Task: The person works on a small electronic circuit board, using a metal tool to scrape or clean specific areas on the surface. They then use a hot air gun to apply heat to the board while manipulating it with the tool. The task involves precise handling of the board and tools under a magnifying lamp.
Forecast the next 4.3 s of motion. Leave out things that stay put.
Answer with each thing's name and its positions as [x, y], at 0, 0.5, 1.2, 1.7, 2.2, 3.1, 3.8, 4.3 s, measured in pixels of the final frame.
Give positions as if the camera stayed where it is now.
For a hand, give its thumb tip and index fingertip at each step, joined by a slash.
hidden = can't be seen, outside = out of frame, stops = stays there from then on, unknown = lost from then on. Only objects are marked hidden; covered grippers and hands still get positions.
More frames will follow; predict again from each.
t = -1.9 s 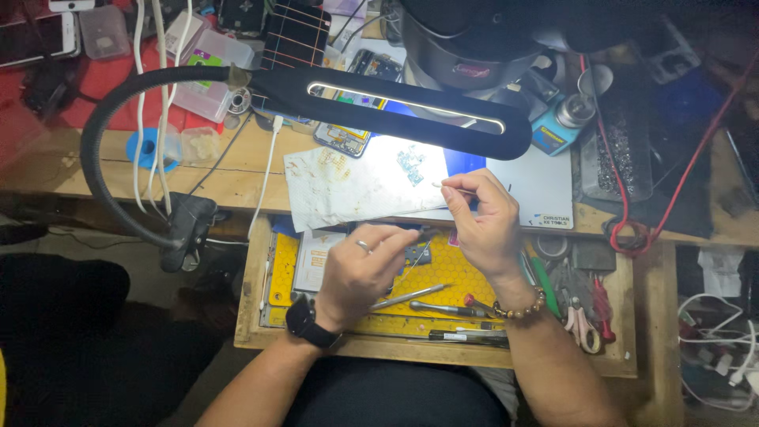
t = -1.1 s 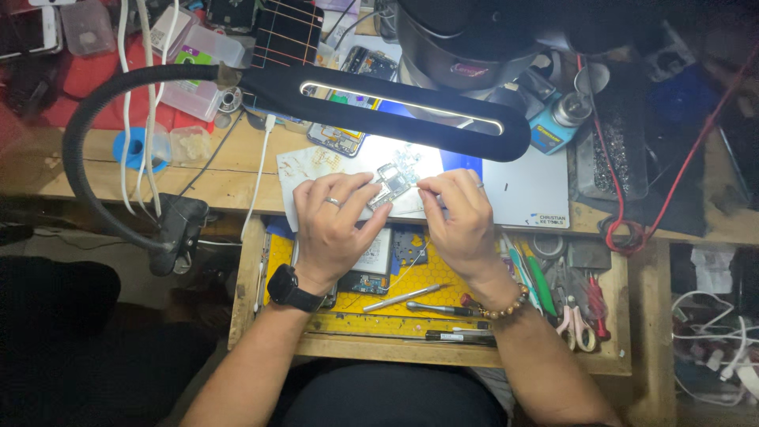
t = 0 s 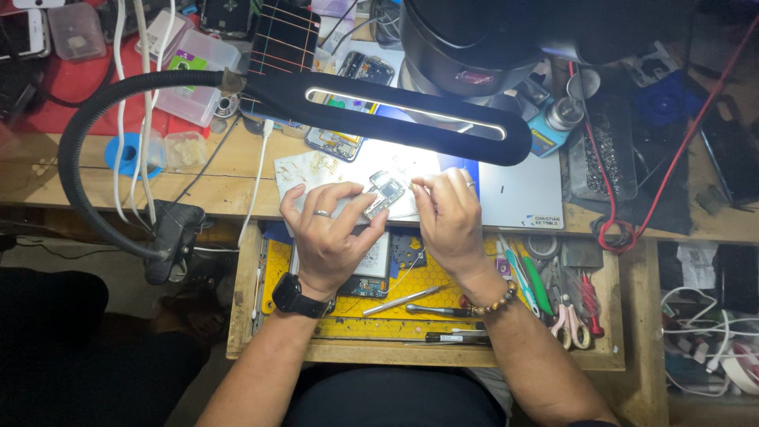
right hand: [416, 188]/[418, 185] [401, 191]/[403, 188] [398, 188]/[400, 184] [395, 188]/[397, 184] [393, 188]/[397, 185] [394, 188]/[395, 186] [397, 187]/[399, 187] [418, 181]/[419, 179]

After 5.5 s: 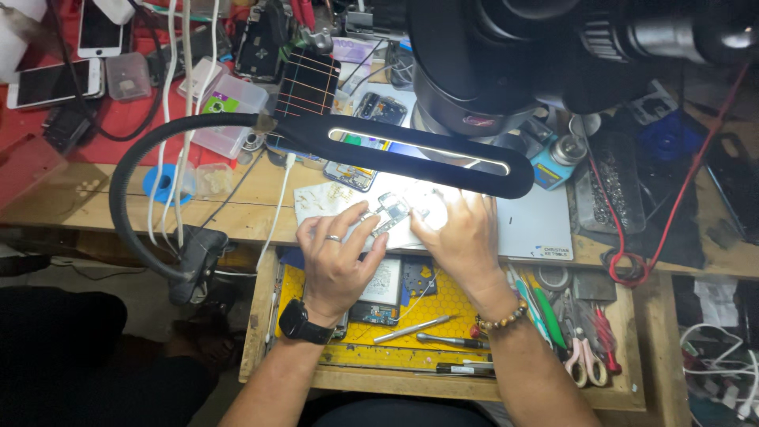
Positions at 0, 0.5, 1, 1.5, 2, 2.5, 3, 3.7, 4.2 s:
small phone circuit board: [390, 212] [402, 214] stops
thin cotton swab: hidden [440, 191] [450, 214] hidden hidden hidden hidden hidden hidden
left hand: [383, 237]/[377, 220] [392, 237]/[391, 223] [397, 228]/[392, 218] [398, 230]/[400, 218] stops
right hand: [412, 212]/[433, 187] [447, 198]/[439, 188] [441, 213]/[439, 207] [431, 221]/[429, 215] [430, 220]/[426, 216] stops

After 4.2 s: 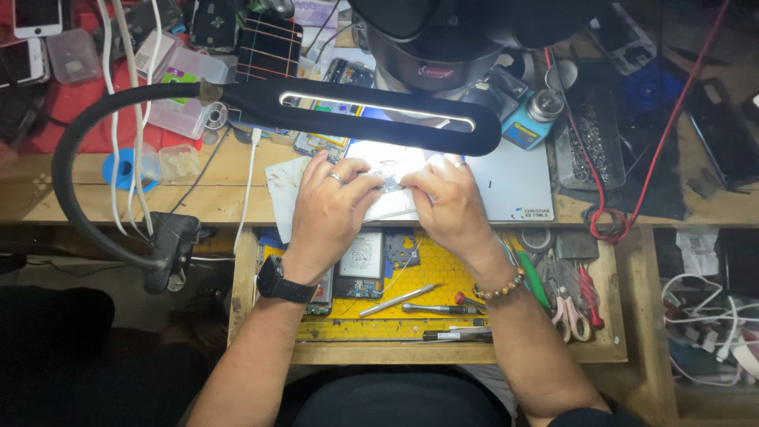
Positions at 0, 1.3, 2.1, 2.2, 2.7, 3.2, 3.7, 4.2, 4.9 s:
thin cotton swab: hidden [410, 194] [540, 410] [455, 312] hidden hidden hidden hidden hidden
right hand: [413, 185]/[406, 185] [417, 199]/[406, 177] [610, 364]/[547, 375] [492, 292]/[463, 297] [398, 173]/[401, 146] [400, 165]/[405, 143] [404, 153]/[406, 143] [411, 174]/[403, 167] [399, 183]/[394, 177]

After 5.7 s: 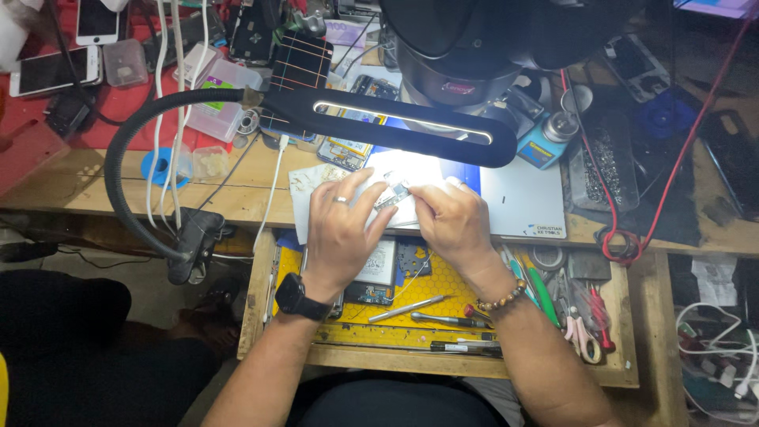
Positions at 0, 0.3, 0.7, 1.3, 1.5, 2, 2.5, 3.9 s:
left hand: [392, 211]/[383, 187] [313, 237]/[359, 238] [329, 314]/[354, 286] [344, 301]/[367, 288] [296, 273]/[336, 216] [368, 270]/[320, 209] [411, 269]/[362, 266] [396, 202]/[393, 198]

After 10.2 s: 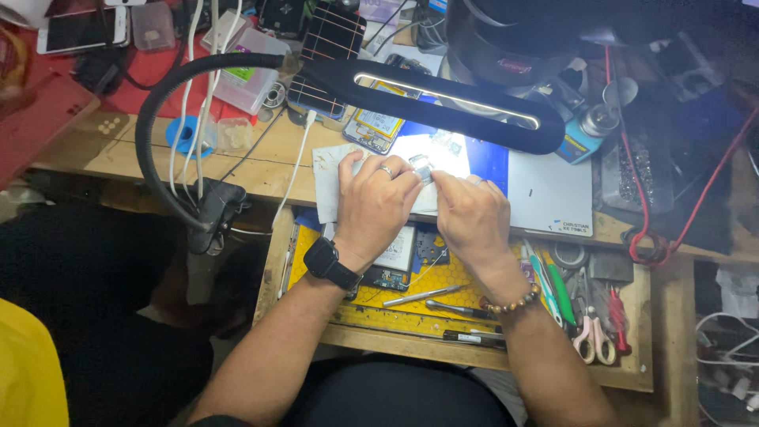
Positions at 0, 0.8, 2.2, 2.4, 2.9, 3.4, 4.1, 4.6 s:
thin cotton swab: hidden hidden hidden hidden hidden hidden [495, 268] [499, 295]
left hand: [419, 186]/[415, 188] [419, 185]/[416, 186] [418, 187]/[417, 187] [418, 188]/[417, 187] [422, 190]/[417, 188] [421, 189]/[417, 187] [420, 197]/[417, 191] [418, 198]/[423, 168]
right hand: [437, 188]/[433, 176] [441, 187]/[433, 176] [447, 187]/[436, 177] [447, 185]/[438, 176] [449, 186]/[437, 176] [440, 191]/[430, 181] [493, 271]/[494, 262] [499, 360]/[478, 328]

